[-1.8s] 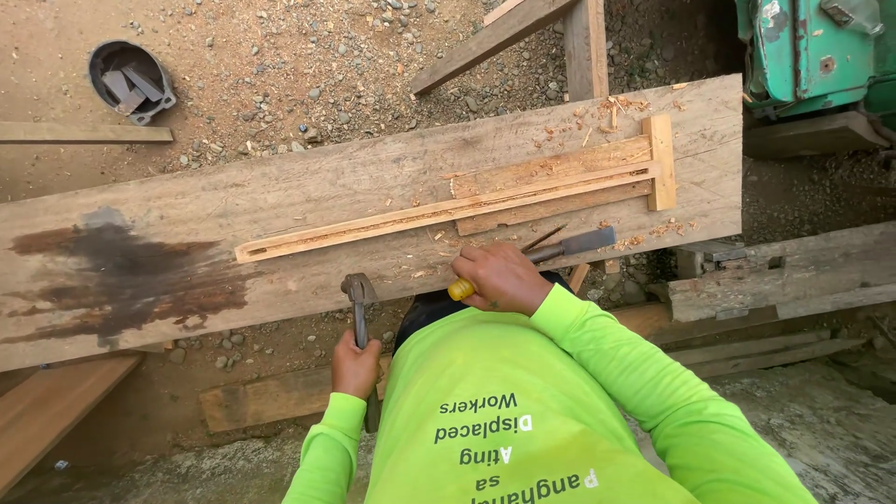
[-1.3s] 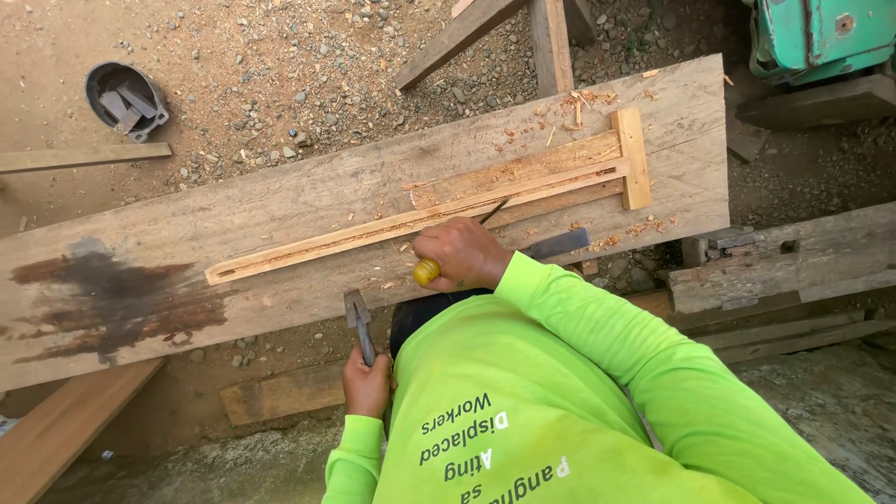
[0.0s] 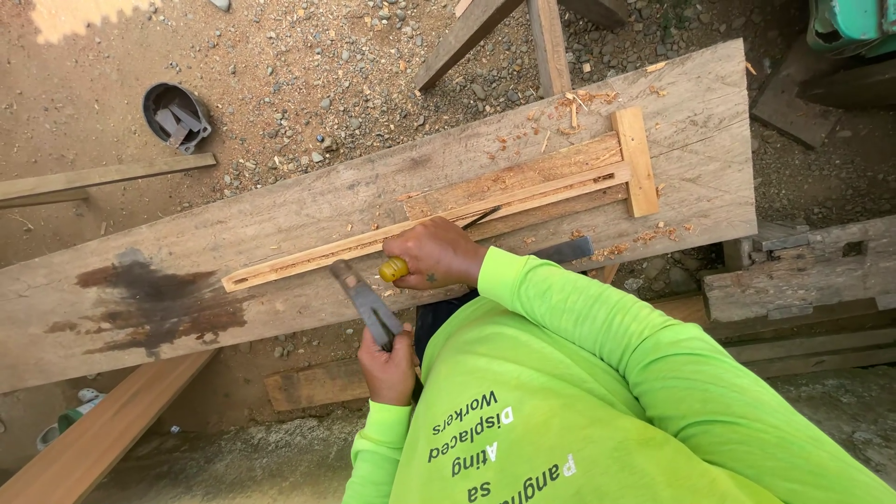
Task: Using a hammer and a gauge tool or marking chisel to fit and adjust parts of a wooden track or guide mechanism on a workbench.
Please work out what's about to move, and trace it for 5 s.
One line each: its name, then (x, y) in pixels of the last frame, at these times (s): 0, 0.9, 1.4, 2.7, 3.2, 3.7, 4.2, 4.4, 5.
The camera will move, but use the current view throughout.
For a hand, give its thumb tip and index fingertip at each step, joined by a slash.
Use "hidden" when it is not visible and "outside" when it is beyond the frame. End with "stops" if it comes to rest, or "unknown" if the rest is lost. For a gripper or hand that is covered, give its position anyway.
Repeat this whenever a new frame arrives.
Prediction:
claw hammer: (378, 319) (354, 327) (377, 306) (352, 307) (358, 303) (371, 300) (367, 300) (372, 299) (354, 304)
left hand: (397, 327)/(390, 331) (398, 318)/(393, 326) (398, 314)/(392, 318) (383, 302)/(376, 312) (390, 305)/(384, 311) (388, 303)/(381, 306) (397, 310)/(389, 313) (400, 311)/(390, 314) (382, 306)/(376, 311)
right hand: (393, 282)/(404, 263) (387, 270)/(400, 255) (388, 271)/(398, 255) (386, 263)/(393, 249) (385, 263)/(393, 250) (385, 262)/(392, 247) (387, 262)/(396, 248) (389, 265)/(399, 250) (393, 279)/(400, 261)

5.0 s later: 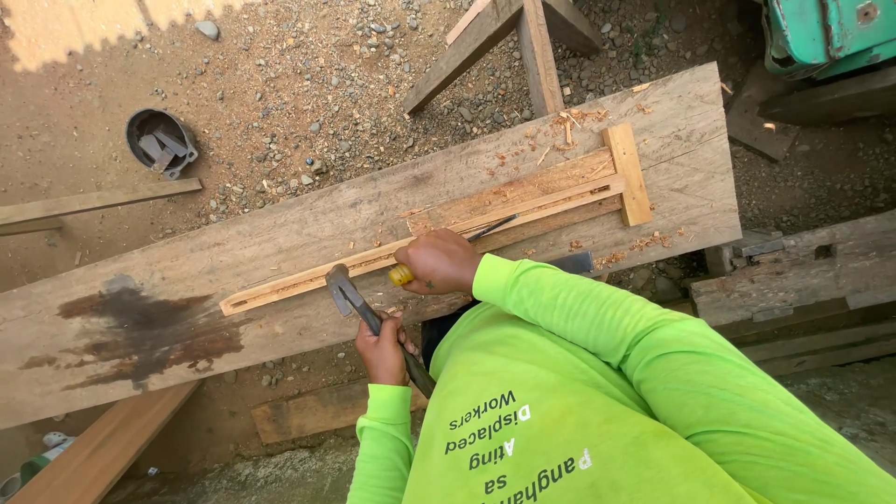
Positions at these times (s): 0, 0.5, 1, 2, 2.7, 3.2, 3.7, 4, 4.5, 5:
claw hammer: (368, 315) (363, 314) (377, 297) (373, 307) (372, 309) (383, 310) (367, 314) (374, 312) (380, 312) (386, 311)
yellow-handled chisel: (448, 249) (439, 235) (441, 226) (441, 236) (441, 238) (443, 240) (443, 241) (444, 239) (448, 241) (472, 234)
left hand: (396, 316)/(390, 322) (391, 316)/(383, 323) (405, 311)/(398, 309) (396, 310)/(388, 315) (404, 312)/(396, 316) (406, 319)/(401, 324) (396, 318)/(391, 322) (400, 315)/(395, 318) (412, 315)/(404, 319) (414, 316)/(406, 319)
right hand: (409, 287)/(415, 270) (392, 268)/(401, 251) (394, 260)/(406, 245) (399, 269)/(407, 253) (398, 269)/(407, 255) (403, 270)/(412, 257) (402, 275)/(408, 261) (406, 275)/(409, 261) (404, 270)/(410, 259) (428, 267)/(432, 255)

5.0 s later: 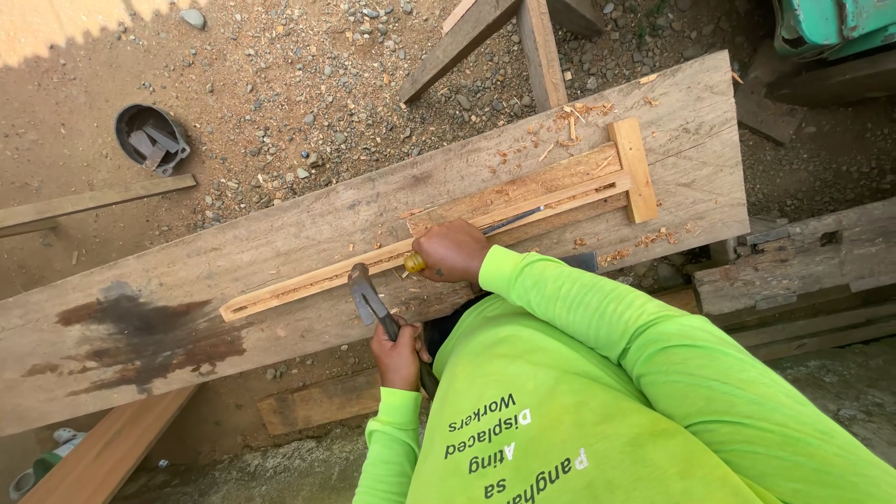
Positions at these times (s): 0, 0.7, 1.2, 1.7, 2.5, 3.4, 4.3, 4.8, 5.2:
claw hammer: (385, 319) (361, 335) (376, 328) (388, 321) (402, 309) (367, 313) (373, 314) (388, 305) (395, 303)
yellow-handled chisel: (470, 238) (440, 254) (442, 251) (444, 250) (461, 238) (428, 235) (439, 244) (442, 243) (456, 239)
left hand: (414, 323)/(406, 327) (391, 340)/(384, 343) (409, 333)/(403, 337) (411, 333)/(405, 336) (424, 326)/(417, 331) (395, 325)/(392, 327) (402, 316)/(395, 319) (416, 319)/(410, 323) (417, 329)/(409, 328)
right hand: (426, 275)/(430, 261) (403, 296)/(406, 279) (407, 291)/(406, 274) (404, 291)/(409, 274) (419, 281)/(425, 265) (384, 267)/(392, 252) (395, 272)/(403, 259) (393, 276)/(405, 262) (409, 279)/(419, 263)

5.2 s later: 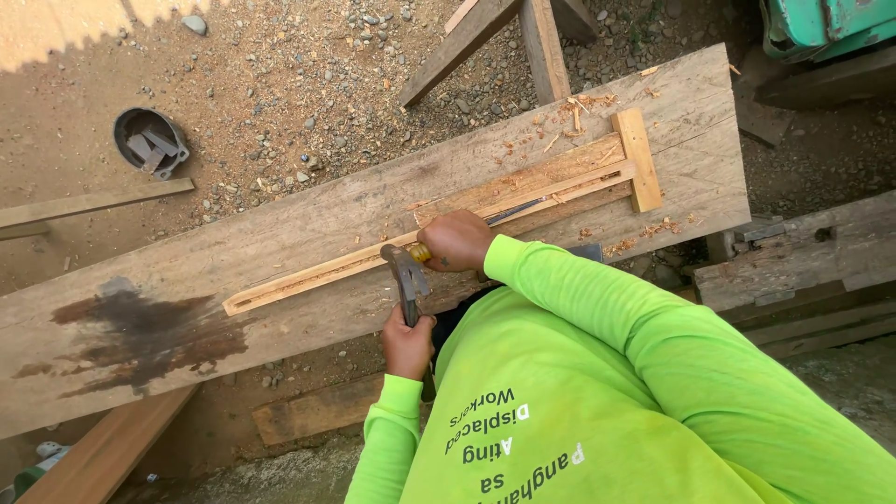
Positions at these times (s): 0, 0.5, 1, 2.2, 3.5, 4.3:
claw hammer: (409, 297) (407, 316) (413, 316) (386, 365) (320, 376) (327, 357)
yellow-handled chisel: (470, 230) (585, 202) (608, 217) (421, 291) (361, 290) (368, 279)
left hand: (431, 323)/(423, 321) (429, 332)/(422, 334) (434, 333)/(428, 334) (409, 379)/(407, 379) (350, 383)/(345, 379) (350, 365)/(344, 365)
right hand: (425, 269)/(434, 254) (529, 214)/(539, 202) (546, 231)/(555, 206) (402, 340)/(399, 318) (326, 331)/(327, 312) (327, 313)/(332, 297)

